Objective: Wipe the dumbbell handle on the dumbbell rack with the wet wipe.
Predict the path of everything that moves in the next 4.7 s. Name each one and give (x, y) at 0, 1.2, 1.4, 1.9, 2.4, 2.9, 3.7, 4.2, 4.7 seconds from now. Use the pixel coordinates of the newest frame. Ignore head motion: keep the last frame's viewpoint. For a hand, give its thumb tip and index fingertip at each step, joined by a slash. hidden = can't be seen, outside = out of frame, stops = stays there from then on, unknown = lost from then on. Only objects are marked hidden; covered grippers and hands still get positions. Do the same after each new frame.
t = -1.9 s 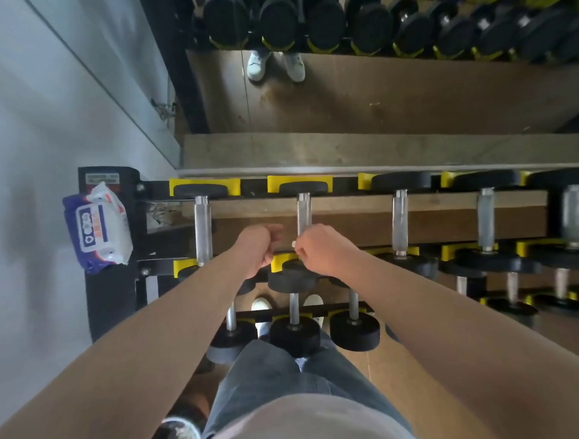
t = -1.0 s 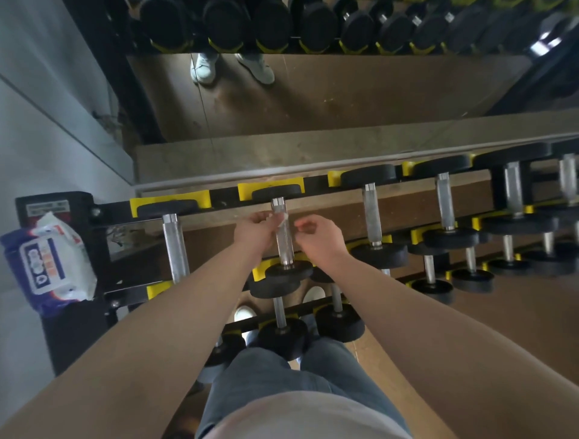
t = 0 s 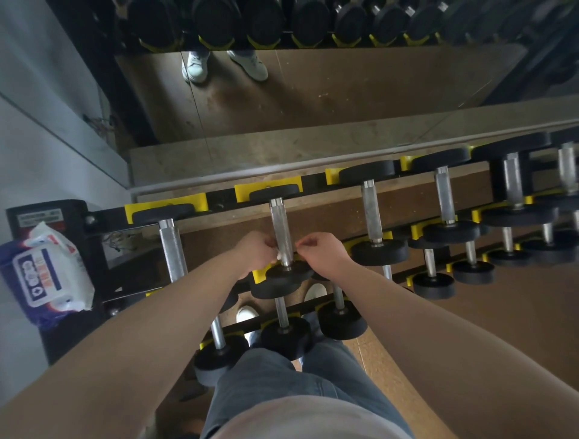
small white wet wipe: (276, 249) hidden hidden (274, 249) (276, 242) (293, 224) (295, 245) (284, 259) (284, 244)
left hand: (272, 254)/(277, 251) (264, 227)/(271, 216) (270, 250)/(276, 246) (268, 249)/(276, 241) (273, 247)/(274, 243) (263, 247)/(267, 255) (267, 254)/(274, 255) stops
right hand: (299, 245)/(294, 243) (300, 243)/(296, 242) (299, 243)/(296, 243) (301, 244)/(297, 243) (282, 250)/(277, 239) (296, 228)/(294, 221) (297, 250)/(295, 252) (286, 259)/(286, 258) (288, 243)/(284, 241)

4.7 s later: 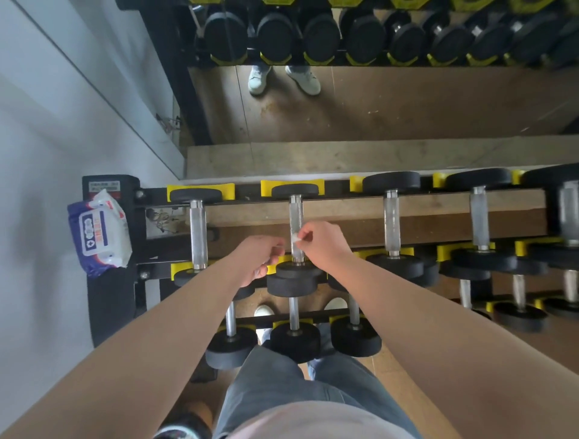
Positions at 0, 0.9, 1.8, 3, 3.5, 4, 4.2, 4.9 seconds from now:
small white wet wipe: (296, 239) (386, 237) (400, 203) (397, 236) (399, 210) (399, 213) (392, 220) (401, 227)
left hand: (276, 243)/(283, 245) (380, 232)/(378, 232) (397, 202)/(387, 207) (380, 224)/(375, 225) (378, 227)/(378, 230) (376, 230)/(371, 232) (376, 230)/(370, 232) (372, 233)/(369, 234)
right hand: (300, 238)/(297, 236) (386, 239)/(385, 231) (397, 202)/(400, 205) (407, 242)/(404, 242) (405, 209)/(397, 205) (404, 213)/(400, 205) (401, 220)/(394, 215) (403, 232)/(400, 230)

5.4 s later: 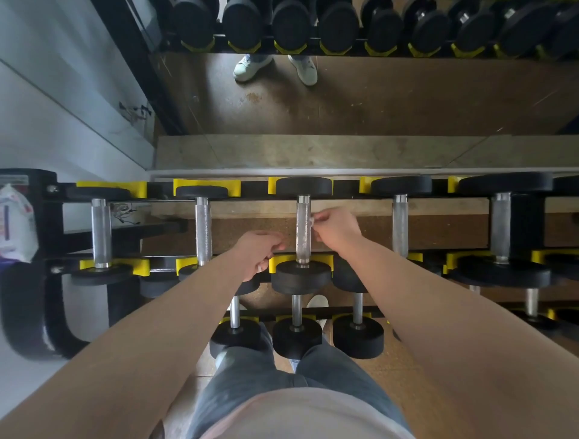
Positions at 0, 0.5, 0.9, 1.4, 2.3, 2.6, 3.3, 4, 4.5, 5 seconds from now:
small white wet wipe: (312, 220) (313, 212) hidden hidden (312, 216) (306, 240) (295, 226) (296, 245) (295, 211) (298, 236)
left hand: (280, 238)/(280, 237) (275, 241)/(276, 239) (276, 239)/(275, 239) (274, 241)/(273, 243) (281, 244)/(281, 244) (285, 247)/(283, 247) (281, 256)/(282, 254) (290, 236)/(292, 239) (298, 203)/(296, 202) (302, 234)/(297, 234)
right hand: (316, 224)/(309, 217) (313, 212)/(311, 202) (312, 246)/(302, 239) (314, 255)/(304, 248) (313, 223)/(311, 213) (308, 242)/(306, 238) (298, 223)/(299, 224) (294, 245)/(294, 236) (313, 236)/(311, 230) (313, 239)/(310, 237)

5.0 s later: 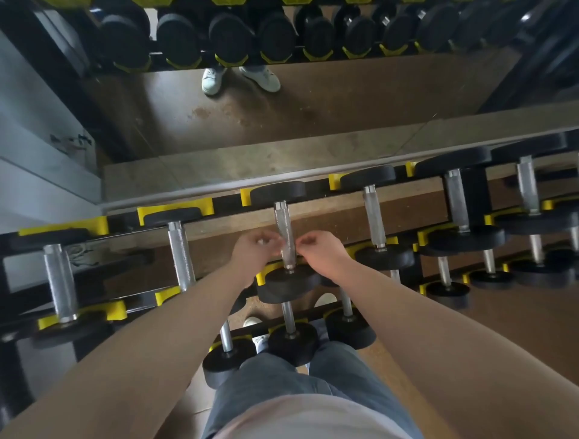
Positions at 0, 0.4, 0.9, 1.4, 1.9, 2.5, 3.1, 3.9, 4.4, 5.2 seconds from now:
small white wet wipe: (281, 243) hidden hidden hidden hidden (277, 233) (281, 225) (311, 240) (386, 218) (385, 233)
left hand: (285, 240)/(281, 241) (277, 257)/(280, 260) (274, 257)/(280, 259) (271, 238)/(281, 230) (270, 233)/(277, 228) (272, 234)/(272, 234) (287, 221)/(278, 224) (313, 244)/(309, 246) (348, 247)/(357, 232) (357, 234)/(363, 221)
right hand: (297, 242)/(293, 241) (303, 244)/(297, 243) (305, 245)/(300, 243) (310, 246)/(306, 243) (307, 245)/(303, 244) (307, 243)/(302, 242) (308, 248)/(303, 246) (317, 240)/(312, 233) (383, 221)/(383, 214) (391, 233)/(388, 237)

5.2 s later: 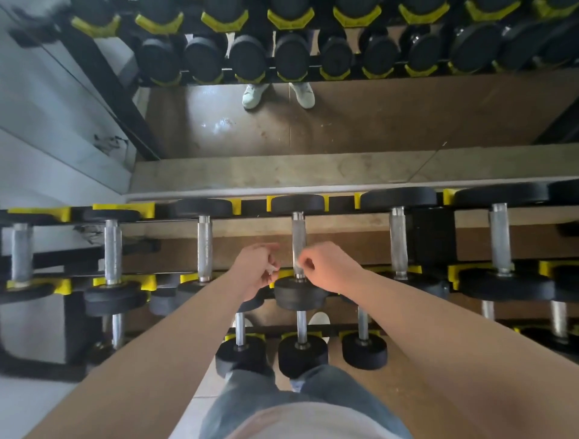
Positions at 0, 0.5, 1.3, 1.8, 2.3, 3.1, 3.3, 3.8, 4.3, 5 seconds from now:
small white wet wipe: (299, 263) (304, 248) (310, 260) hidden hidden (294, 234) (291, 279) (292, 279) (299, 269) (308, 257)
left hand: (267, 259)/(279, 247) (267, 253)/(276, 258) (269, 264)/(276, 268) (262, 268)/(274, 261) (263, 267)/(275, 261) (264, 270)/(278, 261) (264, 272)/(278, 264) (268, 269)/(277, 262) (265, 270)/(276, 262) (263, 271)/(277, 266)
right hand: (305, 265)/(304, 268) (307, 248)/(304, 249) (315, 263)/(311, 267) (312, 264)/(305, 264) (312, 263)/(304, 261) (300, 233)/(297, 228) (296, 273)/(294, 275) (294, 272)/(298, 281) (304, 272)/(304, 272) (310, 258)/(309, 263)

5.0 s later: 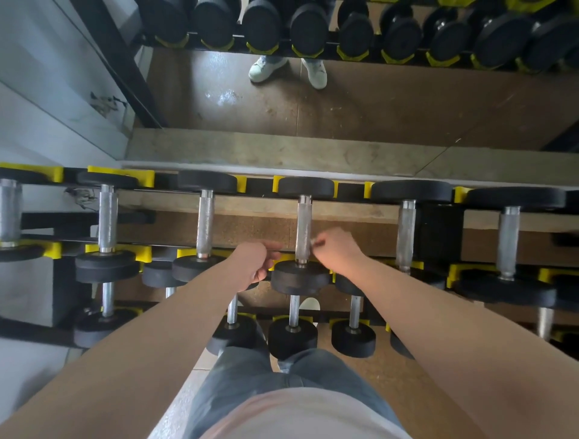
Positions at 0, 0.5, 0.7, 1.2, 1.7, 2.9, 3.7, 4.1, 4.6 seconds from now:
small white wet wipe: (312, 243) (310, 246) (304, 245) (295, 216) hidden hidden hidden hidden (292, 253)
left hand: (264, 253)/(279, 249) (261, 255)/(279, 248) (283, 246)/(289, 245) (294, 210)/(290, 211) (301, 246)/(299, 249) (291, 243)/(297, 240) (293, 229)/(297, 222) (291, 250)/(296, 244) (283, 250)/(293, 251)
right hand: (313, 245)/(312, 249) (312, 249)/(312, 248) (307, 249)/(306, 245) (315, 234)/(312, 227) (313, 234)/(308, 232) (326, 243)/(321, 239) (331, 243)/(326, 240) (325, 244)/(321, 241) (325, 238)/(322, 237)

